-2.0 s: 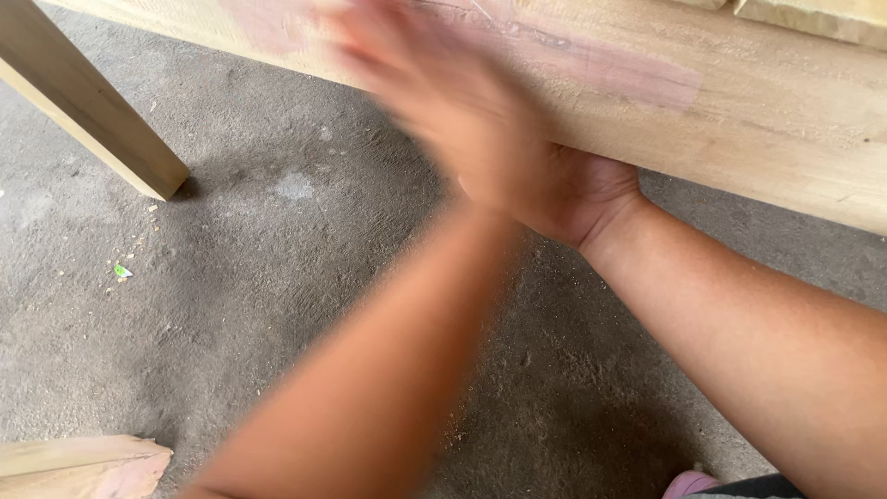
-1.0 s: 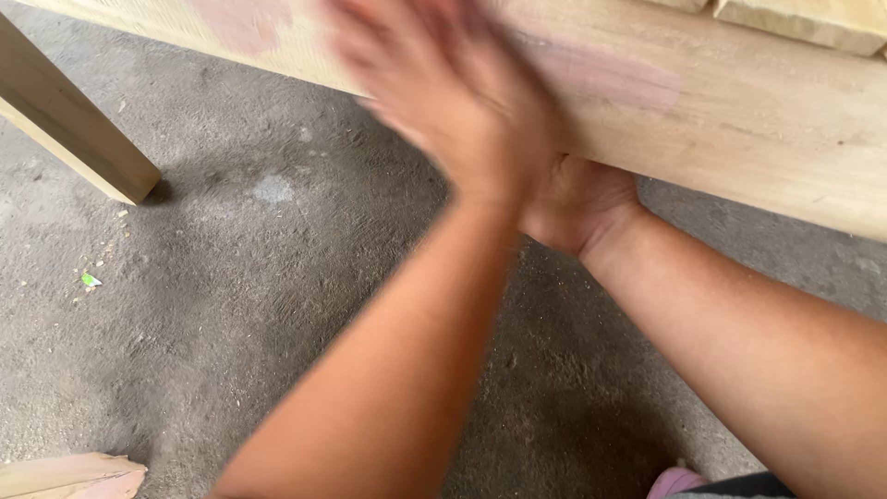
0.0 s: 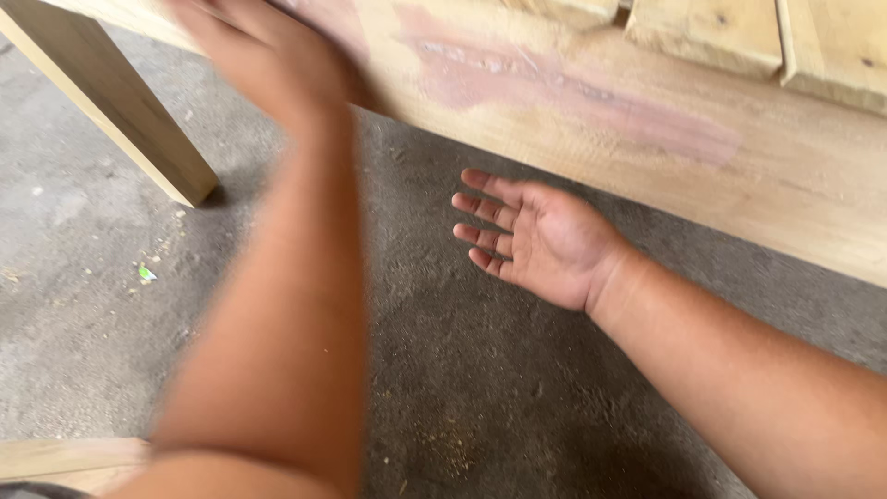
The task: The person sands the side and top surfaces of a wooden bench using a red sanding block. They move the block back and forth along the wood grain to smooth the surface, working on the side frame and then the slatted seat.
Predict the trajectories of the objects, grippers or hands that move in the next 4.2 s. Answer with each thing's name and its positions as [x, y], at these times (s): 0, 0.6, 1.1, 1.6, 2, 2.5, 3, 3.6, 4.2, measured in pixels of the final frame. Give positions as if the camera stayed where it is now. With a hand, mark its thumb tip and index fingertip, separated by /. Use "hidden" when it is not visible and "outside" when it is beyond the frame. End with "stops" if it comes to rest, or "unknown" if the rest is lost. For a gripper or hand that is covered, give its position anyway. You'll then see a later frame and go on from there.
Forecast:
red sandpaper sheet: hidden [221, 9] outside outside outside outside outside [149, 16] [241, 69]
left hand: outside outside outside outside outside outside outside [165, 18]/[140, 2] [263, 78]/[224, 58]
right hand: [500, 180]/[466, 180] [469, 89]/[443, 102] [469, 75]/[443, 94] [471, 78]/[445, 99] [475, 81]/[449, 102] [472, 90]/[452, 107] stops

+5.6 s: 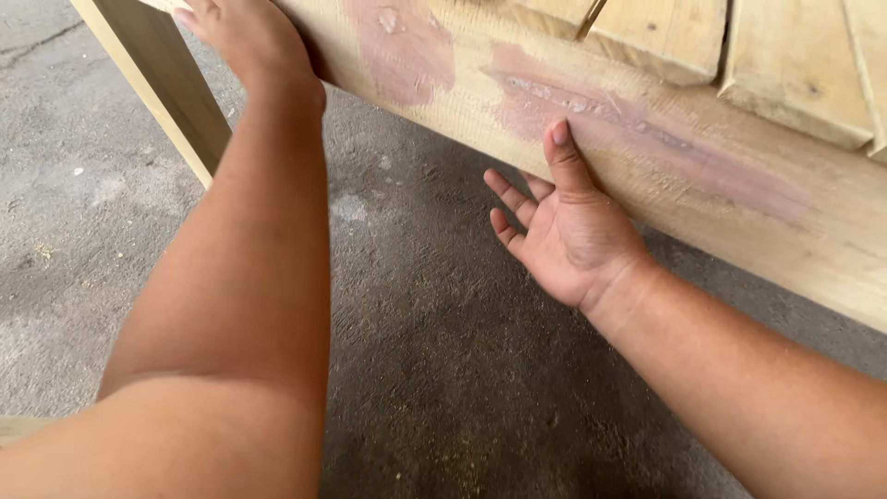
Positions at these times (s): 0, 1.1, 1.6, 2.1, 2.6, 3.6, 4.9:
red sandpaper sheet: hidden outside outside outside outside outside [222, 35]
left hand: outside outside outside outside outside outside [244, 43]/[201, 29]
right hand: [570, 128]/[529, 132] [444, 171]/[445, 157] outside outside [332, 8]/outside [335, 4]/outside outside

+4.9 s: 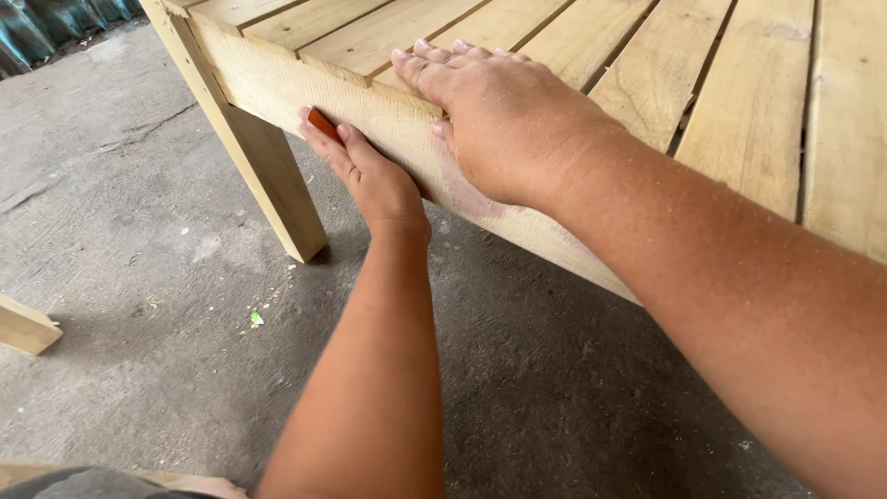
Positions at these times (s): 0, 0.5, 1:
red sandpaper sheet: [323, 125] [268, 94] [188, 52]
left hand: [341, 133]/[305, 119] [294, 107]/[265, 106] [226, 39]/[249, 37]
right hand: [442, 111]/[402, 45] [448, 118]/[409, 56] [431, 128]/[414, 61]

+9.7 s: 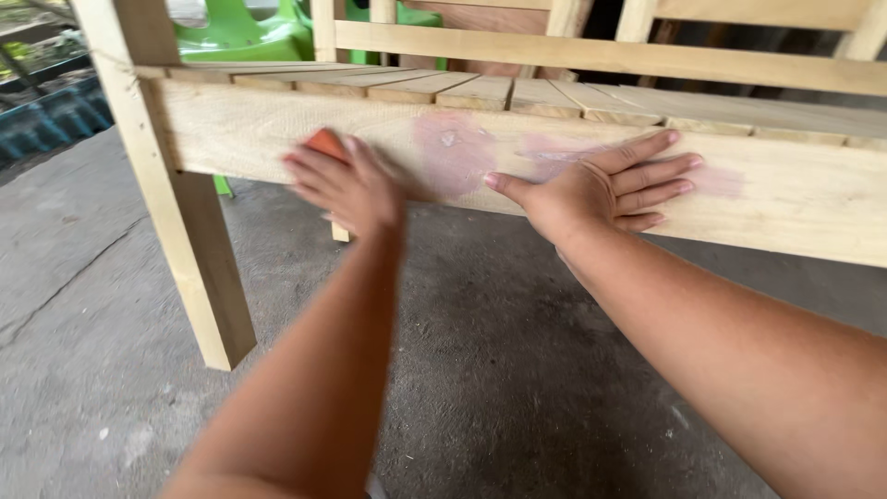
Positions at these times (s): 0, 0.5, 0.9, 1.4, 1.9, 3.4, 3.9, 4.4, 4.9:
red sandpaper sheet: [324, 147] [239, 164] [182, 152] [187, 163] [187, 155] [250, 160] [206, 149] [196, 144] [197, 144]
left hand: [332, 136]/[276, 150] [258, 155]/[214, 156] [187, 152]/[162, 152] [211, 164]/[174, 175] [204, 154]/[176, 168] [260, 136]/[229, 105] [224, 124]/[186, 101] [214, 108]/[176, 87] [194, 105]/[172, 85]
right hand: [493, 173]/[671, 131] [492, 174]/[662, 121] [488, 176]/[657, 122] [488, 170]/[656, 116] [493, 168]/[662, 113] stops

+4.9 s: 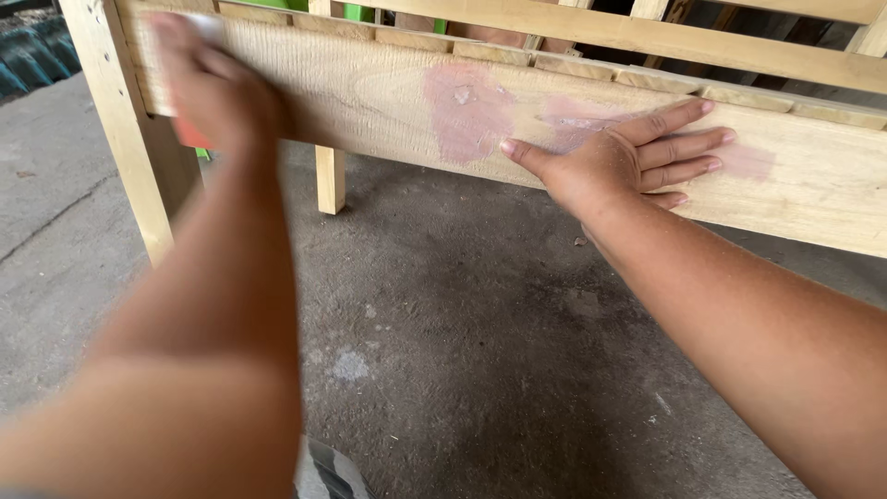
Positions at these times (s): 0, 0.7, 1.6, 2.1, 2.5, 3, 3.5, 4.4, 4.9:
red sandpaper sheet: [190, 80] [195, 108] [334, 120] [427, 117] [242, 110] [109, 15] [327, 33] [366, 82] [317, 62]
left hand: [190, 34]/[166, 9] [182, 75]/[200, 68] [387, 107]/[326, 70] [478, 112]/[422, 60] [286, 105]/[210, 80] [130, 25]/[153, 17] [360, 40]/[346, 31] [334, 60]/[339, 70] [285, 27]/[287, 43]
right hand: [516, 143]/[701, 103] [516, 141]/[705, 100] [514, 142]/[700, 103] [508, 149]/[700, 97] [515, 164]/[700, 102] [516, 161]/[703, 101] [513, 169]/[703, 105] [561, 224]/[670, 115] [512, 183]/[592, 94]

